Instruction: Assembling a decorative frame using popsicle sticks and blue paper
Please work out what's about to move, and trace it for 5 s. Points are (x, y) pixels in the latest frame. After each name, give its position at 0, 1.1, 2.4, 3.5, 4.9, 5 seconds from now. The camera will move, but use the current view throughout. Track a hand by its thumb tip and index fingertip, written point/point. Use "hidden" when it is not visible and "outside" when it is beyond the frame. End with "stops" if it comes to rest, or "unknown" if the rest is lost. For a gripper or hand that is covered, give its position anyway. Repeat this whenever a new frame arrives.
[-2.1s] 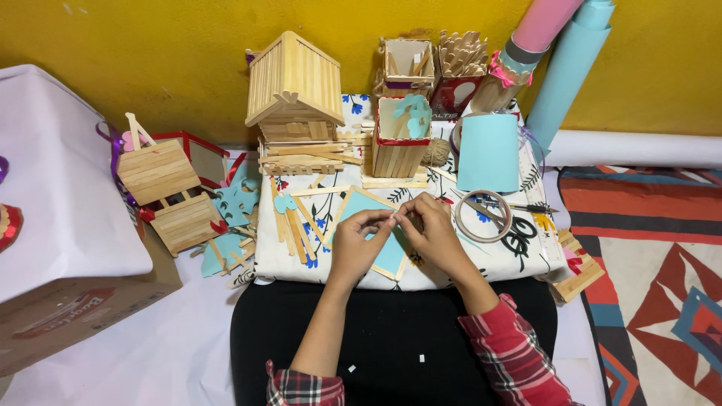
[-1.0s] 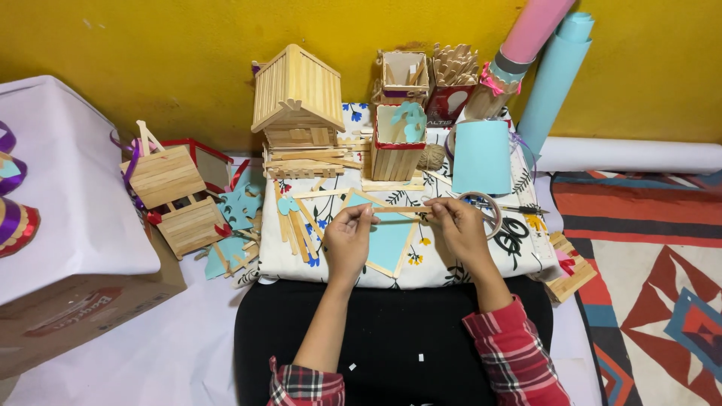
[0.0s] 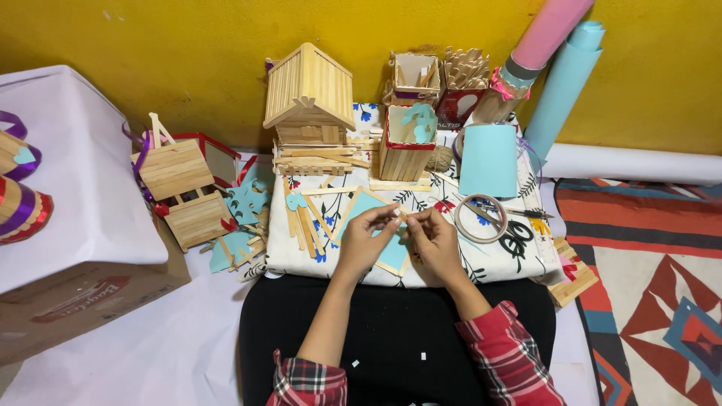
wooden popsicle stick: (405, 215) (412, 221) (411, 222) (411, 226) (411, 228) (430, 222)
left hand: (401, 223)/(397, 205) (403, 233)/(403, 228) (403, 236)/(406, 233) (402, 235)/(404, 233) (403, 227)/(393, 231) (403, 225)/(395, 226)
right hand: (410, 221)/(407, 219) (409, 221)/(410, 209) (405, 227)/(408, 219) (410, 226)/(415, 222) (443, 236)/(439, 228) (455, 238)/(453, 228)

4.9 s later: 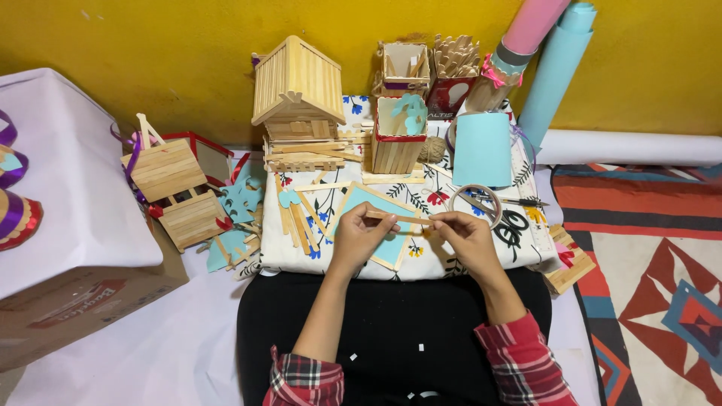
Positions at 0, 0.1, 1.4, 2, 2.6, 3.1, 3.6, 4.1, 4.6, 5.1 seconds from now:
wooden popsicle stick: (402, 219) (422, 212) (439, 239) stops
left hand: (394, 218)/(384, 222) (394, 216)/(386, 218) (413, 269)/(414, 255) (420, 265)/(404, 225) (418, 260)/(400, 227) (424, 263)/(402, 220) (421, 256)/(402, 220) (423, 255)/(400, 221) (419, 258)/(401, 222) (341, 230)/(316, 216)
right hand: (435, 226)/(431, 217) (447, 227)/(444, 217) (451, 246)/(447, 238) (448, 246)/(448, 235) (452, 242)/(451, 236) (451, 243)/(451, 236) (452, 242)/(452, 235) (454, 241)/(456, 240) (451, 244)/(455, 237) (449, 243)/(449, 237)

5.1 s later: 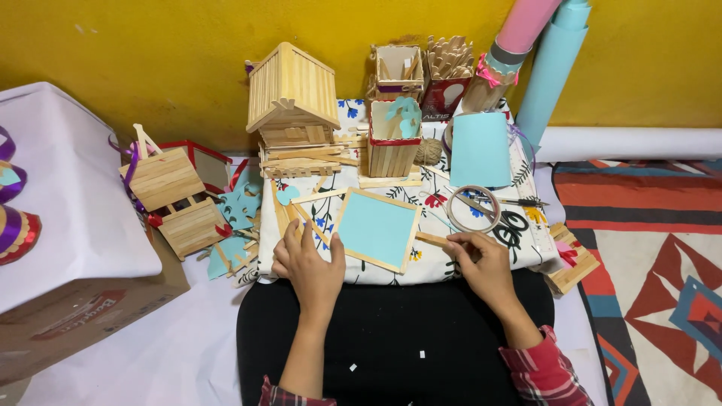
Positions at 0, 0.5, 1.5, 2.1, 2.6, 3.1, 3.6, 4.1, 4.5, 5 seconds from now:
blue paper frame with popsicle stick border: (376, 230) (376, 230) (367, 211) (349, 212) (367, 216) (369, 214) (361, 217) (365, 218) (400, 203) (386, 216)
wooden popsicle stick: (435, 240) (441, 235) (415, 235) (403, 240) (414, 248) (418, 255) hidden hidden hidden hidden
left hand: (337, 236)/(312, 222) (337, 233)/(316, 221) (344, 236)/(331, 214) (346, 230)/(343, 221) (365, 238)/(365, 236) (366, 229)/(370, 237) (375, 249)/(361, 234) (364, 240)/(359, 234) (326, 242)/(320, 221) (302, 240)/(295, 232)
right hand: (448, 247)/(448, 241) (457, 237)/(461, 229) (419, 227)/(409, 227) (412, 248)/(406, 231) (407, 244)/(406, 235) (409, 239)/(410, 236) (404, 238)/(403, 241) (405, 237)/(408, 240) (444, 216)/(440, 222) (425, 222)/(431, 216)

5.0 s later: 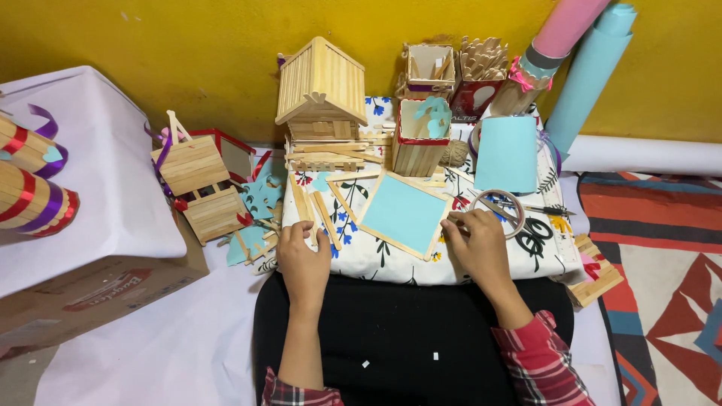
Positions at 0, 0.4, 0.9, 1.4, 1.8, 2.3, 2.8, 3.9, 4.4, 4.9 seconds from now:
wooden popsicle stick: (326, 220) (326, 220) (326, 220) (334, 220) (325, 205) (301, 210) (307, 206) (360, 210) (431, 213) (411, 224)
left hand: (320, 233)/(313, 225) (315, 234)/(308, 227) (311, 225)/(309, 222) (344, 234)/(330, 234) (317, 234)/(315, 231) (304, 229)/(297, 221) (320, 227)/(316, 227) (386, 225)/(379, 222) (343, 212)/(340, 194) (386, 230)/(377, 212)
right hand: (443, 223)/(450, 218) (444, 222)/(445, 220) (449, 221)/(449, 218) (452, 218)/(451, 215) (452, 220)/(451, 217) (449, 222)/(449, 220) (451, 220)/(452, 220) (395, 233)/(391, 226) (453, 234)/(450, 229) (443, 234)/(439, 231)

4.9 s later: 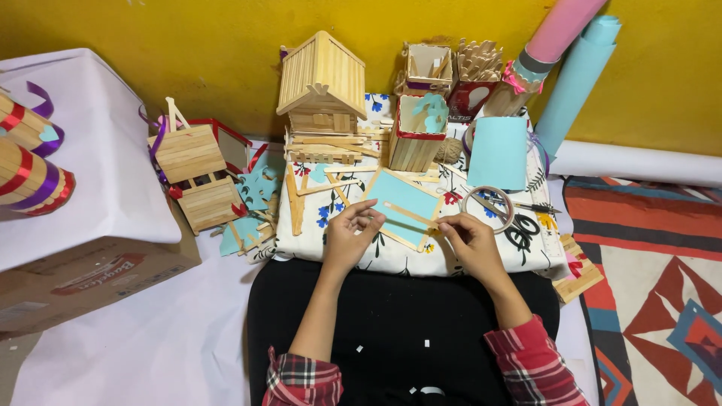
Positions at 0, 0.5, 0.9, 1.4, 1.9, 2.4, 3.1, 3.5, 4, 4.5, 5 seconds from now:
wooden popsicle stick: (411, 214) (401, 223) (385, 220) (383, 221) (384, 221) (382, 222) (407, 222) (406, 224) (417, 225) stops
roll of double-sided tape: (487, 210) (487, 210) (487, 210) (487, 210) (487, 210) (487, 210) (487, 210) (487, 210) (489, 211) (410, 238) (390, 222)
left hand: (385, 220)/(377, 202) (381, 224)/(381, 221) (380, 225)/(385, 223) (381, 224)/(385, 224) (382, 225)/(385, 227) (380, 224)/(383, 226) (377, 221)/(381, 222) (373, 216)/(379, 214) (375, 217)/(377, 213) (403, 240)/(399, 215) (370, 217)/(376, 225)
right hand: (440, 226)/(436, 223) (427, 229)/(424, 221) (389, 221)/(385, 216) (387, 225)/(388, 221) (394, 227)/(389, 222) (386, 223)/(389, 222) (440, 244)/(437, 229) (434, 239)/(431, 233) (481, 226)/(484, 225) (433, 253)/(421, 246) (430, 234)/(402, 212)

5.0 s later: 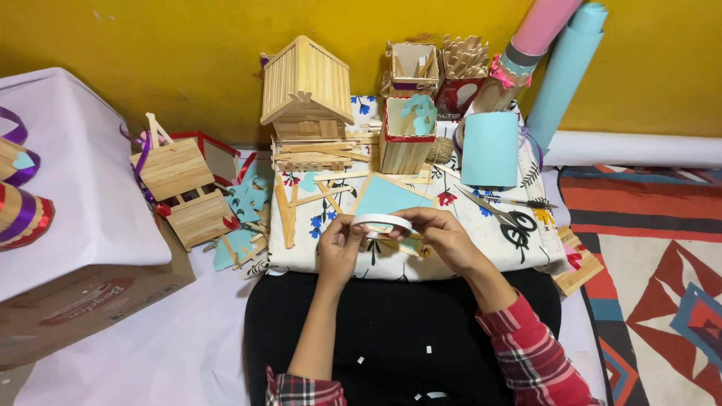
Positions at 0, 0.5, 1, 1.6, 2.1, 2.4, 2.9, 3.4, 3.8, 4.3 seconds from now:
roll of double-sided tape: (381, 227) (374, 221) (384, 236) (383, 238) (381, 239) (375, 240) (376, 240) (423, 261) (470, 262) (509, 221)
black-handled scissors: (504, 218) (504, 218) (504, 218) (506, 221) (458, 242) (442, 236) (439, 234) (499, 220) (509, 217) (509, 217)
left hand: (360, 224)/(367, 231) (384, 248)/(381, 232) (401, 255)/(405, 245) (400, 255)/(390, 227) (392, 254)/(389, 234) (388, 253)/(387, 236) (386, 254)/(386, 238) (398, 265)/(395, 242) (438, 281)/(432, 244) (414, 264)/(411, 235)
right hand: (422, 238)/(392, 217) (392, 245)/(383, 223) (405, 242)/(402, 240) (524, 235)/(530, 234) (486, 266)/(482, 233) (467, 248)/(464, 226) (464, 242)/(457, 223) (522, 233)/(516, 229) (482, 243)/(469, 236) (437, 221)/(432, 213)

